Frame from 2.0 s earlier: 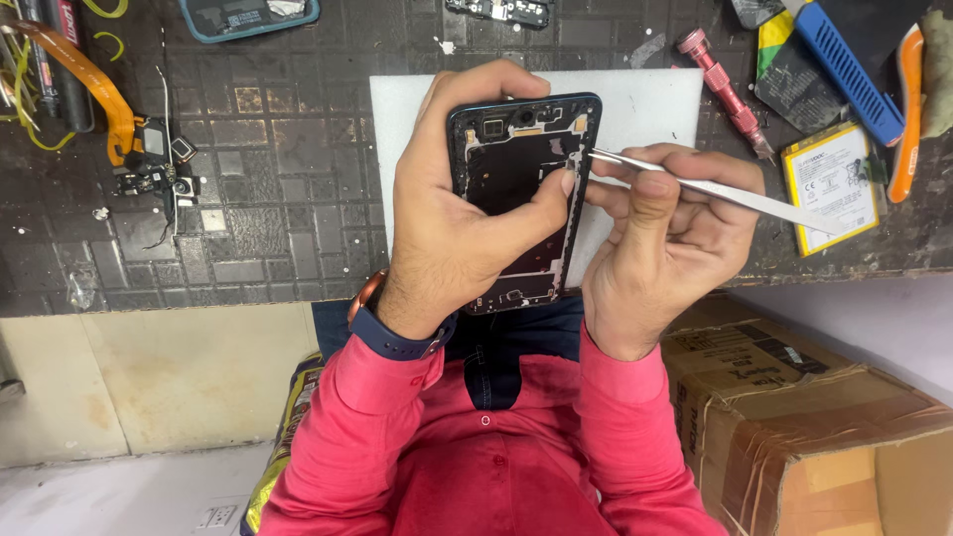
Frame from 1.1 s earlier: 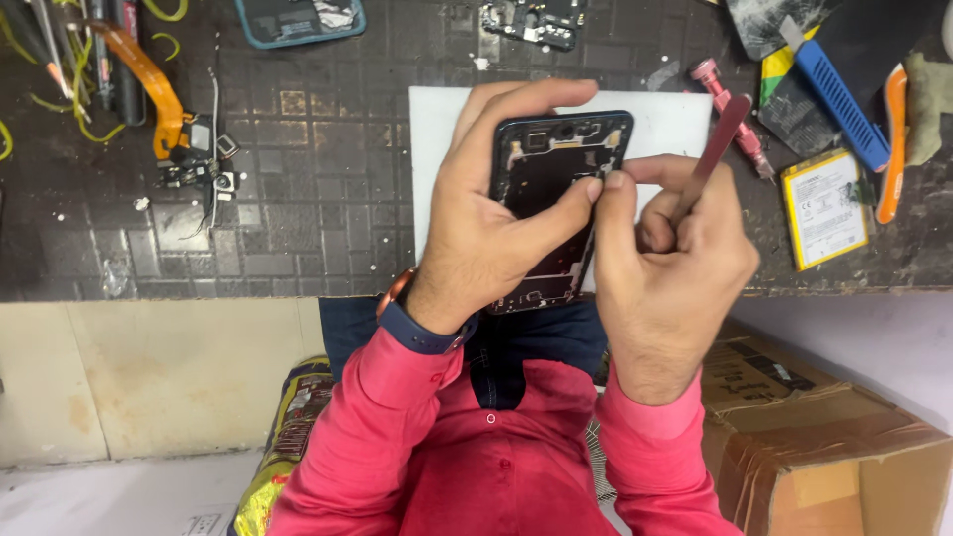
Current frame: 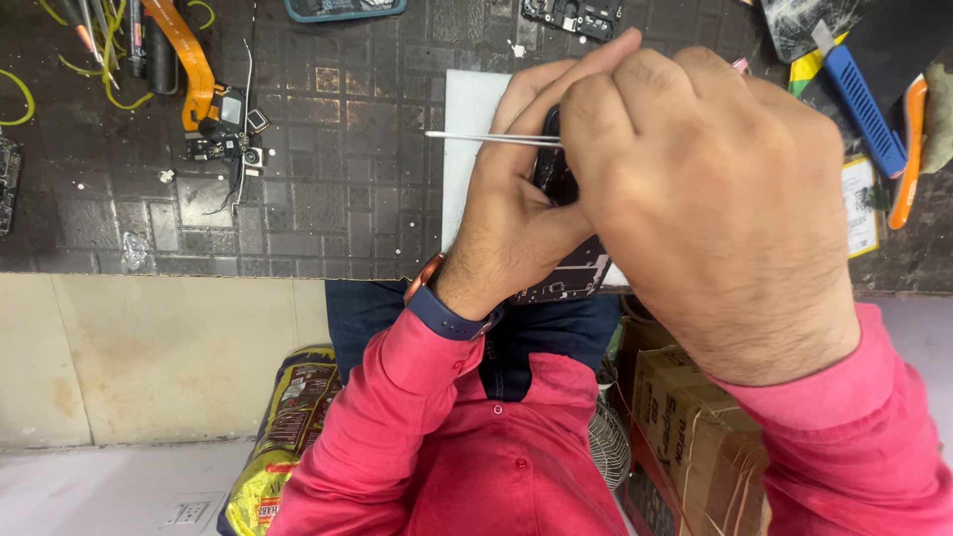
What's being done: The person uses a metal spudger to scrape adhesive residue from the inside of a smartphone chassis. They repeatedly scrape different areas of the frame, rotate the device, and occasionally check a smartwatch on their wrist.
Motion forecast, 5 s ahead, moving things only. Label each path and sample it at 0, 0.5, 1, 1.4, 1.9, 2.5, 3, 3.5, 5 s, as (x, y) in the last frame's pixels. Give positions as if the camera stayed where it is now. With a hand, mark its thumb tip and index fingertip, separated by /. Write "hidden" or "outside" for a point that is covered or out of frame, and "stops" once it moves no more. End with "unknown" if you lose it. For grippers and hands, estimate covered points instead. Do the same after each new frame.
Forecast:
black smartphone chassis: (566, 194) (560, 194) (567, 192) (583, 188) (569, 184) (578, 146) (536, 130) (531, 138) (486, 131)
metal tweezers (spudger): (499, 138) (494, 124) (514, 112) (649, 146) (669, 213) (689, 168) (694, 225) (656, 197) (698, 237)
left hand: (636, 196)/(611, 71) (635, 171)/(612, 73) (633, 179)/(599, 72) (621, 171)/(599, 69) (607, 150)/(573, 55) (584, 155)/(627, 125) (539, 157)/(584, 95) (551, 197)/(566, 78) (501, 186)/(519, 71)
right hand: (607, 136)/(620, 124) (597, 130)/(604, 108) (579, 130)/(608, 97) (672, 191)/(687, 194) (624, 243)/(627, 232) (657, 210)/(619, 204) (633, 248)/(630, 244) (604, 230)/(604, 231) (666, 248)/(635, 258)

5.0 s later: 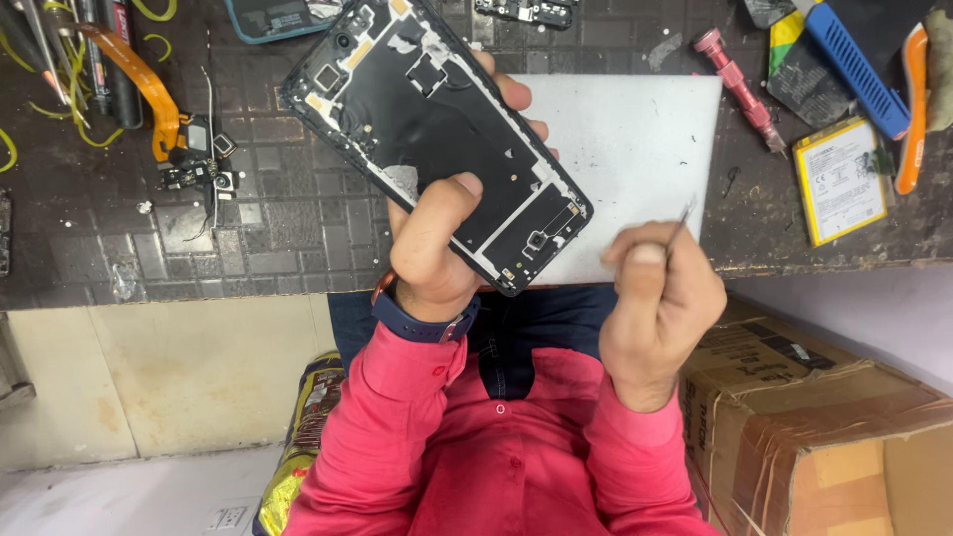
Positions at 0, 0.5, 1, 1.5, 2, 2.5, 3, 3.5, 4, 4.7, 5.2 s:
black smartphone chassis: (444, 141) (459, 142) (467, 147) (518, 160) (567, 184) (560, 179) (568, 181) (564, 169) (452, 167) (450, 162) (447, 161)
metal tweezers (spudger): (677, 228) (657, 198) (603, 193) (449, 408) (421, 349) (444, 364) (453, 366) (463, 374) (628, 392) (542, 353) (634, 329)
left hand: (463, 197)/(472, 76) (485, 215)/(496, 95) (501, 215)/(507, 111) (541, 230)/(518, 112) (585, 215)/(532, 120) (601, 227)/(520, 118) (604, 233)/(527, 117) (592, 215)/(527, 107) (492, 206)/(486, 92) (493, 202)/(486, 95) (483, 206)/(475, 81)
right hand: (645, 242)/(615, 254) (599, 219)/(604, 208) (592, 206)/(611, 209) (439, 392)/(468, 327) (418, 348)/(447, 285) (424, 352)/(458, 291) (429, 354)/(466, 292) (436, 357)/(469, 296) (560, 319)/(598, 299) (544, 288)/(542, 294) (572, 312)/(559, 296)

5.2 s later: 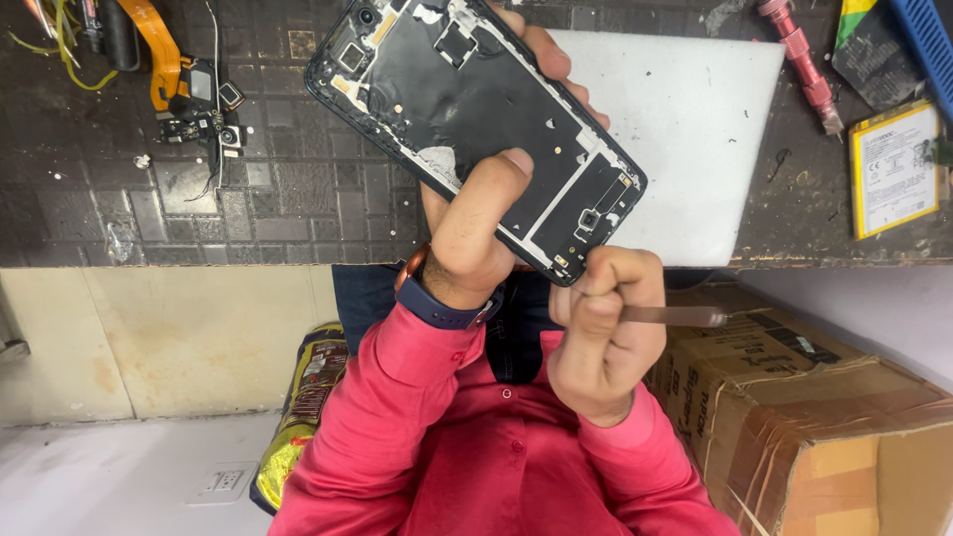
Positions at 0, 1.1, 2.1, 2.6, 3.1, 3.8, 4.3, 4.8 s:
metal tweezers (spudger): (667, 316) (644, 345) (641, 363) (649, 346) (558, 314) (829, 313) (612, 339) (676, 311)
left hand: (513, 174)/(513, 32) (505, 178)/(511, 46) (498, 176)/(501, 41) stops
right hand: (602, 294)/(585, 277) (561, 273)/(579, 274) (588, 318)/(582, 319) (578, 294)/(604, 273) (549, 268)/(558, 265) (747, 301)/(698, 298) (551, 268)/(561, 274) (605, 278)/(600, 270)

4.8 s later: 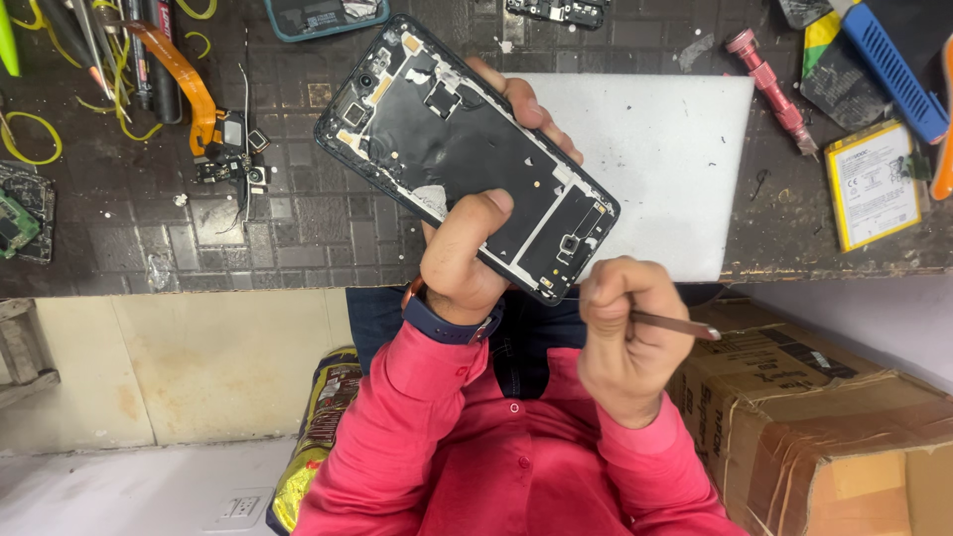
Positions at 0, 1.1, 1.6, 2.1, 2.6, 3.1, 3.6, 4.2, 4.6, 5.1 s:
black smartphone chassis: (468, 161) (472, 168) (488, 200) (489, 215) (487, 208) (484, 188) (487, 184) (487, 187) (495, 189) (517, 203)
metal tweezers (spudger): (670, 323) (634, 341) (637, 331) (875, 286) (911, 313) hidden hidden (642, 330) (652, 200) (640, 178)
left hand: (495, 209)/(493, 89) (492, 217)/(492, 94) (501, 237)/(512, 112) (493, 250)/(518, 126) (497, 248)/(523, 121) (499, 239)/(531, 114) (507, 232)/(539, 108) (483, 221)/(534, 109) (491, 233)/(537, 101) (517, 253)/(566, 115)
right hand: (601, 294)/(598, 287) (552, 299)/(571, 294) (590, 291)/(595, 286) (817, 305)/(766, 298) (822, 299)/(809, 279) (739, 260)/(724, 268) (622, 271)/(629, 250) (632, 257)/(643, 267) (647, 239)/(621, 222) (605, 237)/(583, 221)

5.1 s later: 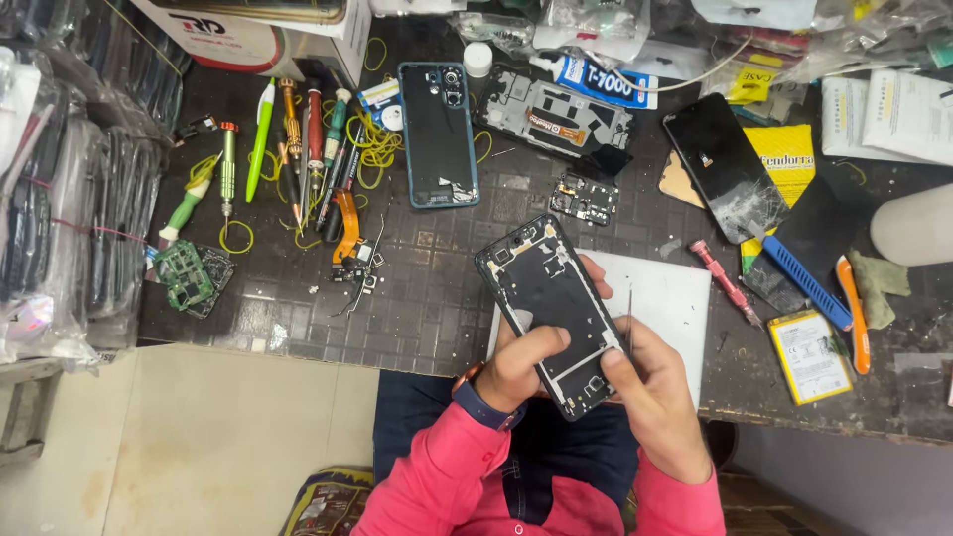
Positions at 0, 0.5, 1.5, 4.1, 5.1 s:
black smartphone chassis: (551, 314) (564, 324) (630, 290) (626, 299) (563, 284)
metal tweezers (spudger): (630, 313) (637, 314) (690, 289) (692, 303) (703, 313)
right hand: (607, 347)/(591, 339) (616, 348)/(600, 336) (670, 323)/(644, 289) (674, 336)/(646, 307) (673, 338)/(666, 328)

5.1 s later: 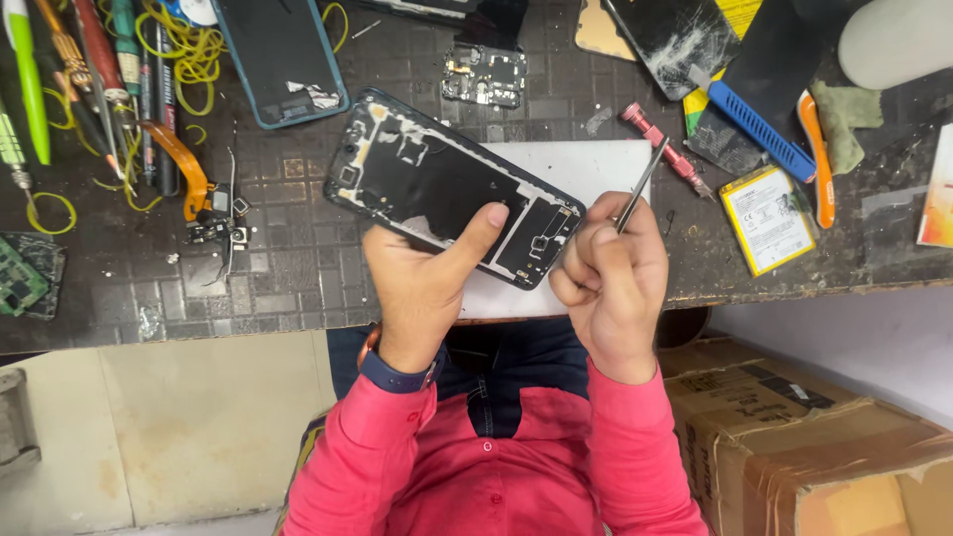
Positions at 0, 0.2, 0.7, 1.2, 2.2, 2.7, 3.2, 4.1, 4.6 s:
black smartphone chassis: (453, 189) (448, 191) (455, 198) (468, 209) (481, 201) (482, 203) (489, 210) (489, 208) (479, 211)
metal tweezers (spudger): (639, 188) (632, 186) (638, 225) (622, 215) (580, 210) (608, 215) (634, 208) (664, 204) (651, 224)
left hand: (499, 210)/(486, 191) (496, 217)/(480, 196) (505, 225)/(486, 203) (522, 237)/(492, 198) (527, 233)/(511, 210) (529, 239)/(515, 217) (531, 248)/(518, 218) (515, 200)/(522, 193) (508, 199)/(513, 188)
right hand: (605, 227)/(597, 216) (599, 225)/(589, 218) (586, 232)/(591, 226) (591, 239)/(601, 239) (577, 229)/(591, 219) (591, 232)/(604, 232) (611, 219)/(602, 224) (629, 213)/(645, 199) (615, 216)/(643, 209)

